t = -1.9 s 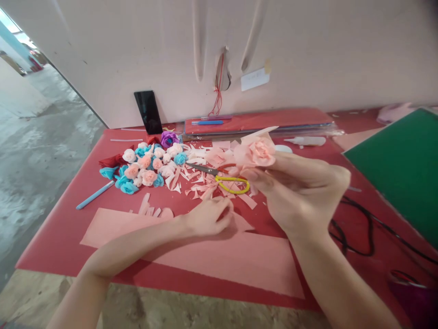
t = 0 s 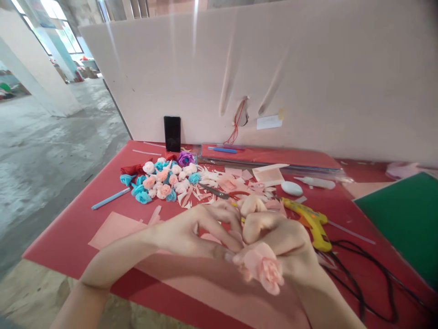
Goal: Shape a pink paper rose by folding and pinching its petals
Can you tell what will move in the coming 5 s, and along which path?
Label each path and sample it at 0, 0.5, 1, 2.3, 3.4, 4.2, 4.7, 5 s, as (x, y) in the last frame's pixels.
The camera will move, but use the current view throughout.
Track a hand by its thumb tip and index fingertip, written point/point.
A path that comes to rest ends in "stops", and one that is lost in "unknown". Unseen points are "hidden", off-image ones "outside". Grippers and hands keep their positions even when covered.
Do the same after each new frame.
pink paper rose: (267, 270) (275, 297) (265, 206) (246, 223) (237, 215) (229, 213) stops
pink paper petal piece: (242, 262) (249, 295) (245, 213) (234, 201) (225, 207) (218, 204) stops
left hand: (249, 260)/(240, 280) (256, 291)/(265, 320) (242, 213)/(245, 219) (214, 209)/(231, 214) (231, 211)/(221, 225) (229, 210)/(245, 218) (226, 214)/(235, 221) (233, 216)/(235, 225)
right hand: (247, 264)/(248, 277) (257, 283)/(251, 298) (237, 215)/(241, 220) (248, 213)/(243, 231) (241, 212)/(239, 229) (241, 206)/(237, 199) (238, 208)/(238, 208) (234, 212)/(239, 221)

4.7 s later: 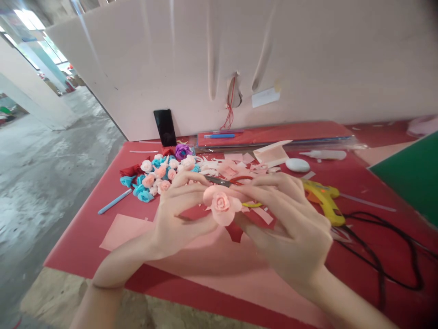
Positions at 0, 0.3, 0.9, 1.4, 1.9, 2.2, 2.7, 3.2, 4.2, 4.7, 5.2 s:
pink paper rose: (222, 204) (223, 204) (222, 200) (222, 200) (222, 204) (220, 199) (215, 187) (217, 194) (214, 200) stops
left hand: (220, 203)/(229, 209) (226, 205)/(229, 214) (218, 201)/(221, 211) (220, 204)/(205, 227) (223, 208)/(211, 223) (217, 205)/(209, 220) (216, 196)/(220, 201) (229, 208)/(228, 210) (238, 217)/(227, 202) (235, 216)/(229, 215) (232, 217)/(228, 220)
right hand: (231, 195)/(230, 196) (227, 200)/(232, 209) (224, 202)/(230, 217) (222, 203)/(227, 217) (221, 206)/(235, 231) (218, 204)/(231, 226) (226, 196)/(229, 215) (228, 207)/(232, 238) (230, 208)/(229, 232) (234, 210)/(230, 230) (234, 213)/(231, 232)

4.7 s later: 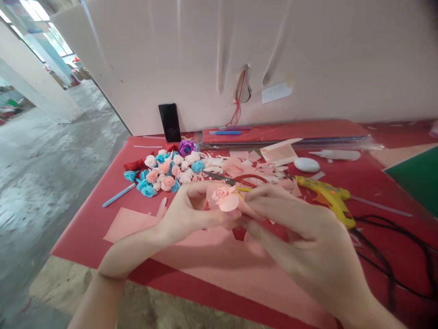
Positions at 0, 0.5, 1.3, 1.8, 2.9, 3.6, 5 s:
pink paper rose: (224, 196) (222, 197) (234, 197) (233, 199) (219, 197) (229, 198) (222, 205)
left hand: (244, 214)/(237, 213) (240, 215)/(236, 219) (234, 214)/(244, 210) (251, 221)/(238, 223) (237, 209)/(224, 217) (244, 213)/(235, 223) (246, 227)/(233, 213)
right hand: (242, 208)/(237, 229) (242, 211)/(239, 231) (239, 212)/(254, 240) (233, 213)/(247, 246) (243, 213)/(236, 224) (241, 207)/(244, 224) (254, 213)/(241, 225)

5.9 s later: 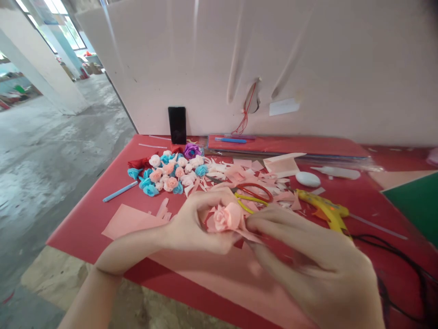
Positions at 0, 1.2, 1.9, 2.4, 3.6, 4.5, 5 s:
pink paper rose: (226, 218) (229, 215) (229, 214) (229, 214) (236, 214) (256, 204) (255, 215)
left hand: (239, 235)/(230, 231) (251, 226)/(241, 227) (247, 230)/(243, 234) (252, 224)/(249, 205) (243, 227)/(256, 199) (249, 219)/(245, 200) (256, 222)/(241, 218)
right hand: (251, 221)/(243, 234) (267, 218)/(244, 231) (258, 218)/(252, 234) (261, 219)/(249, 228) (243, 222)/(246, 225) (242, 214)/(246, 216) (241, 214)/(245, 225)

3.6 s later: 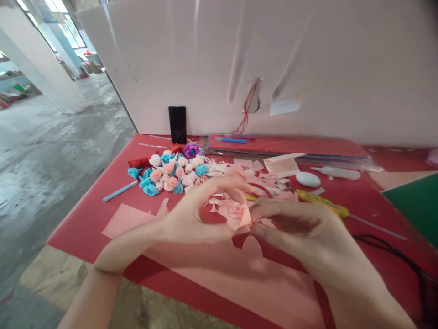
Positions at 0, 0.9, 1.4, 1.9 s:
pink paper rose: (237, 214) (257, 204) (256, 214) (268, 239)
left hand: (244, 227)/(257, 199) (250, 219)/(246, 200) (257, 221)/(242, 218) (248, 239)/(246, 230)
right hand: (244, 222)/(247, 225) (242, 214)/(247, 216) (242, 214)/(246, 225) (255, 240)/(250, 242)

